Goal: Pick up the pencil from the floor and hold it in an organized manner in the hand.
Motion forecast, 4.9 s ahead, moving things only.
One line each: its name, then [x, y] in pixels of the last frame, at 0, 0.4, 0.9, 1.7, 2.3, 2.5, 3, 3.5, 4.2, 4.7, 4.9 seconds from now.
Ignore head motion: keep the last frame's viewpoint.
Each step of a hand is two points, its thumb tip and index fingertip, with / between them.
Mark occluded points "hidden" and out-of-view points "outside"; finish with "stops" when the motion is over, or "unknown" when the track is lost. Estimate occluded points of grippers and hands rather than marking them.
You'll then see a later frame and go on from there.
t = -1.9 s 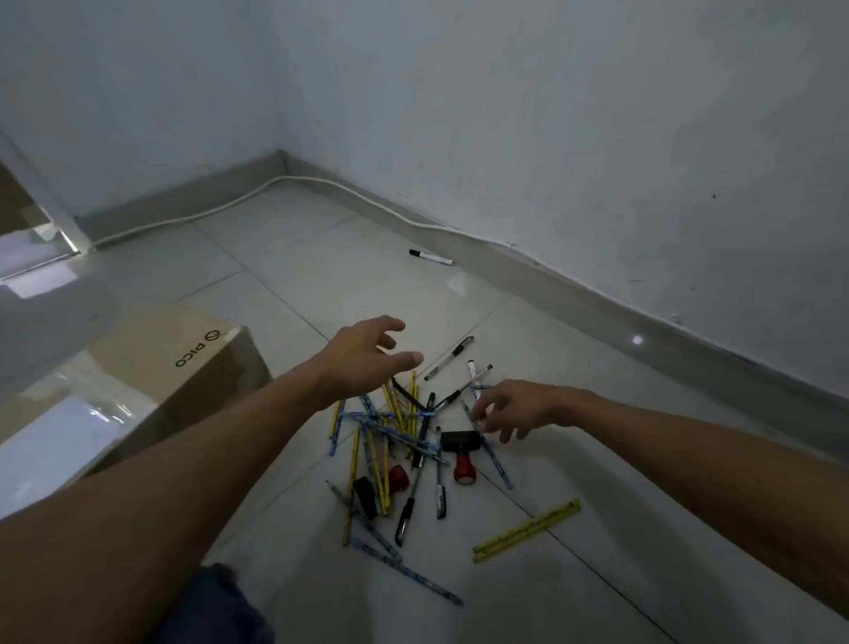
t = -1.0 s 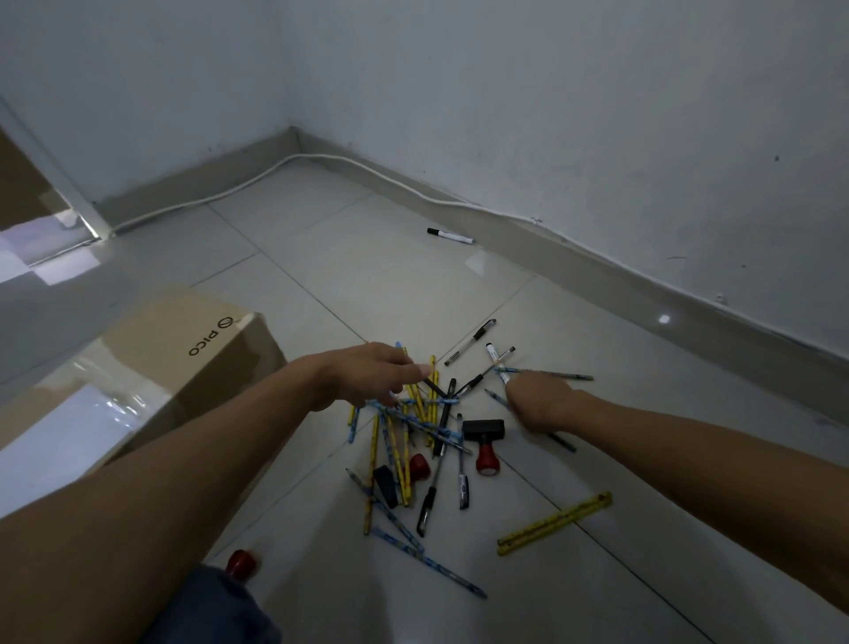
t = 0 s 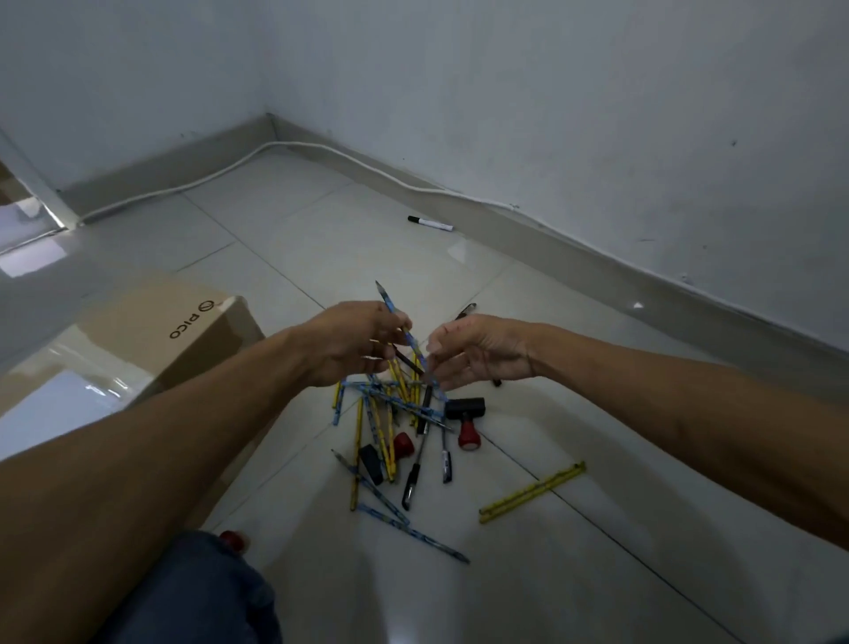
pair of yellow pencils: [532, 493] [532, 493] [532, 481] [484, 457] [537, 461] [536, 463] [539, 452] [451, 381] [428, 372] [415, 366] [411, 366]
left hand: [401, 320]/[409, 331] [409, 322]/[417, 332] [418, 320]/[425, 333] [407, 326]/[412, 339] [406, 329]/[410, 341] [404, 328]/[408, 340] [410, 326]/[416, 340] [413, 329]/[424, 344] [413, 336]/[424, 349] stops

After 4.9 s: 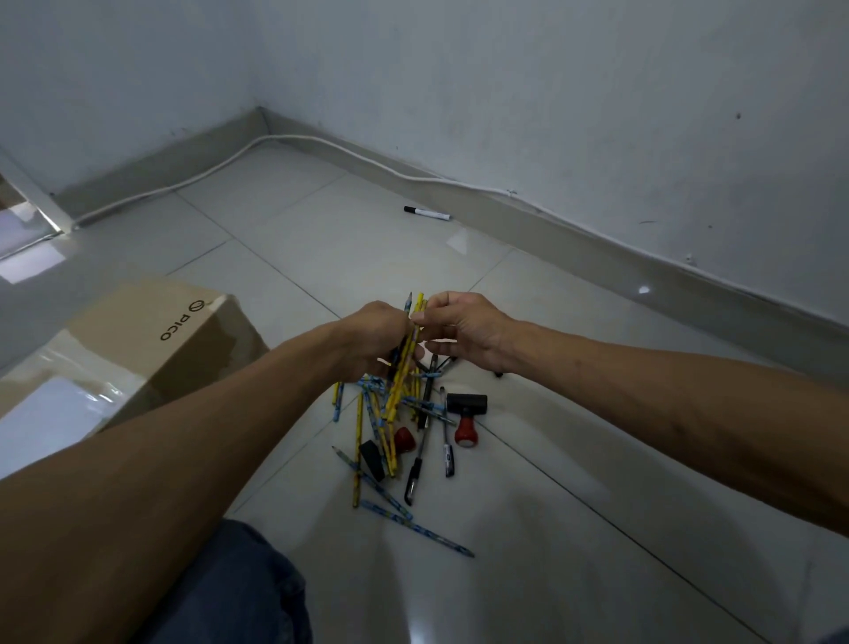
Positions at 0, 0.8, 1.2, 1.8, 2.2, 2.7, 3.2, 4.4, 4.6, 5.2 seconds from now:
bunch of blue and yellow pencils: [383, 414] [383, 414] [383, 414] [383, 414] [383, 414] [383, 414] [372, 388] [368, 384] [373, 386] [393, 386]
blue pencil: [525, 344] [525, 344] [524, 345] [549, 358] [537, 349] [434, 361] hidden hidden hidden hidden
left hand: [406, 327]/[422, 343] [395, 301]/[389, 325] [375, 309]/[367, 328] [365, 311]/[360, 331] [363, 311]/[360, 331] [345, 316]/[342, 334] [334, 320]/[329, 336] [316, 322]/[310, 340] [310, 323]/[303, 343] [322, 320]/[318, 340]
right hand: [412, 322]/[427, 312] [508, 388]/[503, 371] [493, 381]/[495, 368] [543, 359]/[537, 344] [517, 339]/[517, 347] [393, 380]/[416, 354] [367, 380]/[403, 364] [368, 394]/[379, 386] [372, 395]/[379, 372] [395, 388]/[405, 386]

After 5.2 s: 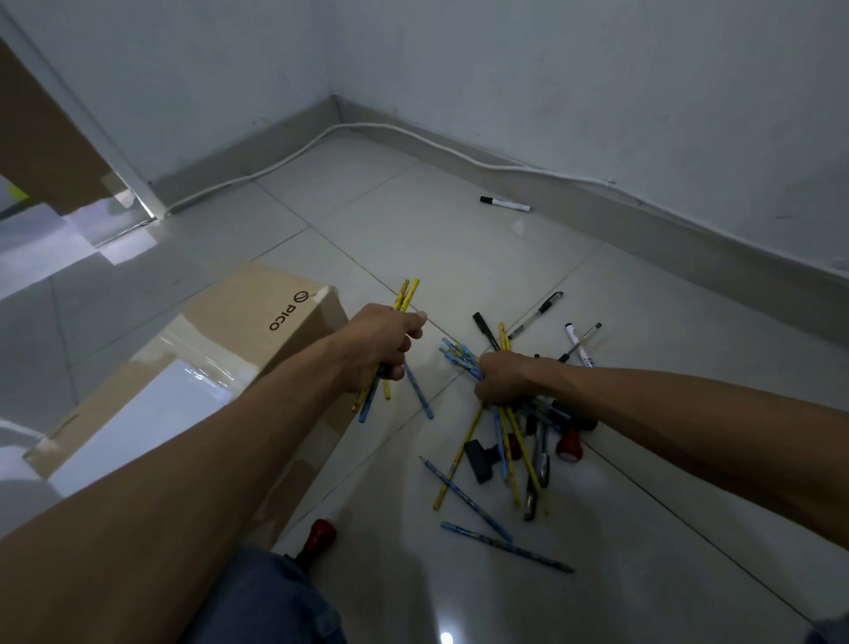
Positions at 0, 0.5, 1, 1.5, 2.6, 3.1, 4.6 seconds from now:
bunch of blue and yellow pencils: [501, 390] [521, 370] [549, 312] [579, 286] [549, 327] [541, 301] [466, 259]
left hand: [424, 316]/[420, 336] [441, 314]/[437, 335] [489, 310]/[470, 333] [534, 335]/[508, 341] [543, 251]/[523, 303] [526, 232]/[525, 258] [476, 203]/[470, 236]
right hand: [482, 388]/[494, 387] [475, 362]/[505, 371] [514, 289]/[527, 302] [542, 251]/[550, 267] [532, 250]/[518, 291] [523, 225]/[498, 262] [514, 303]/[477, 358]

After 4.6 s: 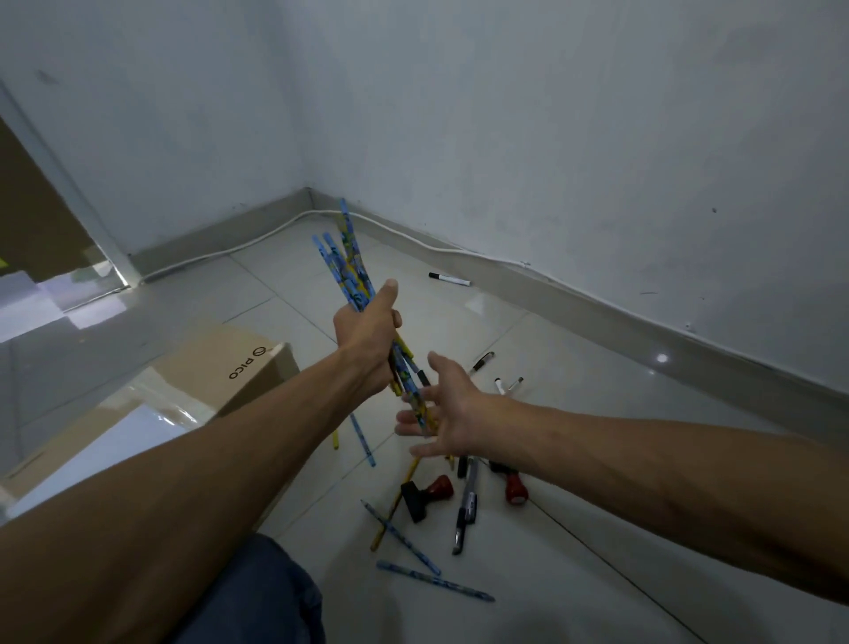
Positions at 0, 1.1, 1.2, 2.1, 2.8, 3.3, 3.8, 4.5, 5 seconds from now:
bunch of blue and yellow pencils: [375, 319] [389, 295] [391, 299] [394, 311] [357, 336] [336, 344] [346, 350] [345, 350] [321, 346]
pair of yellow pencils: [445, 423] [445, 423] [445, 423] [445, 423] [445, 423] [445, 423] [432, 402] [408, 354] [329, 352]
left hand: [393, 280]/[389, 304] [425, 283]/[406, 309] [425, 286]/[405, 311] [429, 299]/[406, 321] [394, 327]/[371, 339] [371, 337]/[347, 347] [379, 346]/[356, 356] [382, 342]/[361, 357] [353, 327]/[348, 344]
right hand: [429, 355]/[402, 401] [427, 317]/[375, 331] [428, 322]/[379, 339] [385, 409]/[386, 438] [449, 456]/[445, 430] [477, 436]/[446, 422] [448, 443]/[451, 436] [440, 379]/[440, 370] [355, 363]/[361, 363]

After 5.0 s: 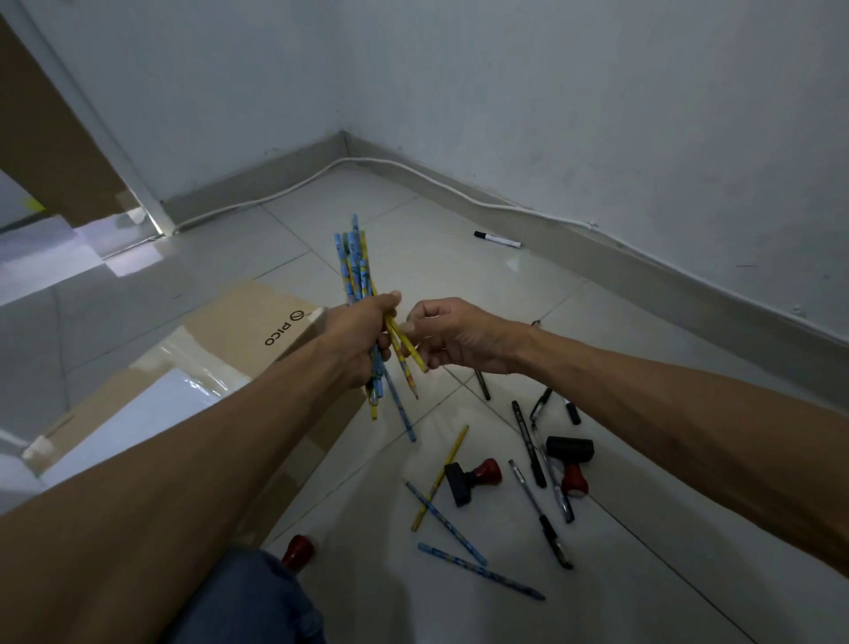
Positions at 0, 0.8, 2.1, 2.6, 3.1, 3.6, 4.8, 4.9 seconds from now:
bunch of blue and yellow pencils: [365, 312] [349, 308] [353, 308] [386, 318] [432, 304] [417, 294] [400, 320] [395, 320]
blue pencil: [399, 406] [399, 406] [452, 416] [469, 349] [509, 365] [538, 352] hidden hidden
yellow pencil: [440, 478] [440, 478] [414, 430] [490, 379] [522, 378] [566, 389] hidden hidden
left hand: [401, 293]/[395, 312] [381, 296]/[369, 313] [386, 300]/[372, 317] [429, 314]/[419, 327] [496, 280]/[459, 302] [451, 266]/[442, 287] [419, 278]/[415, 314] [417, 280]/[414, 314]
right hand: [403, 335]/[410, 334] [443, 410]/[394, 392] [456, 424]/[451, 410] [451, 354]/[451, 363] [473, 343]/[474, 351] [493, 330]/[502, 361] [441, 558]/[432, 516] [437, 557]/[433, 521]

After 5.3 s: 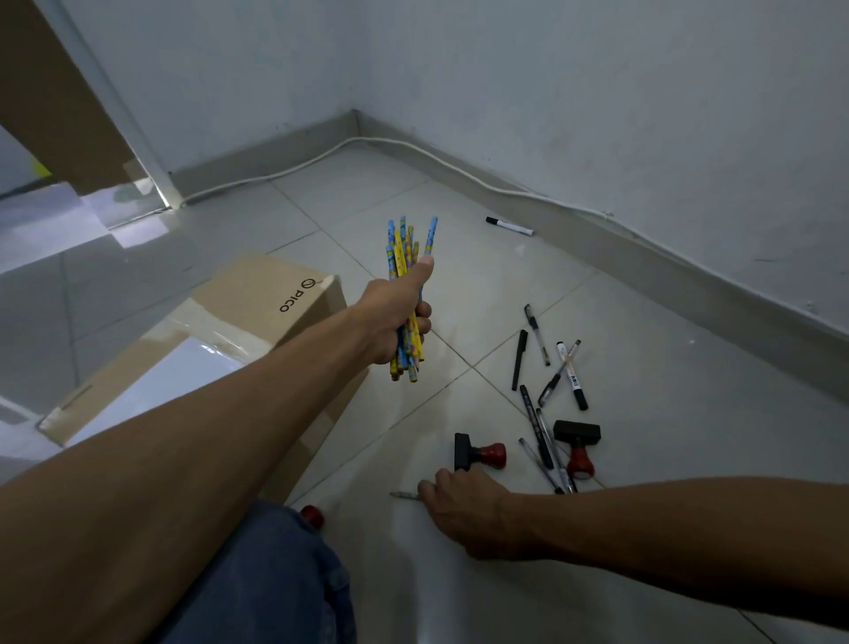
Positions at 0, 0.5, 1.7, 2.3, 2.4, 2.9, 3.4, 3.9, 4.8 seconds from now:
bunch of blue and yellow pencils: [405, 300] [410, 298] [494, 259] [482, 256] [489, 262] [435, 240] [474, 218] [485, 193] [496, 264]
blue pencil: [448, 501] [465, 490] [564, 304] [569, 302] [564, 302] hidden hidden hidden hidden
blue pencil: [503, 537] [521, 528] [583, 312] [590, 310] [583, 310] [511, 257] hidden hidden hidden
left hand: [434, 260]/[423, 294] [446, 267]/[427, 294] [546, 224]/[532, 250] [522, 219]/[512, 252] [546, 228]/[525, 260] [480, 213]/[466, 235] [522, 181]/[506, 202] [562, 173]/[549, 203] [536, 304]/[507, 297]
right hand: [464, 519]/[436, 489] [484, 510]/[472, 489] [533, 268]/[545, 254] [531, 272]/[545, 270] [528, 265]/[552, 267] [549, 235]/[531, 262] [617, 222]/[561, 248] [587, 209]/[528, 228] [530, 160]/[497, 168]

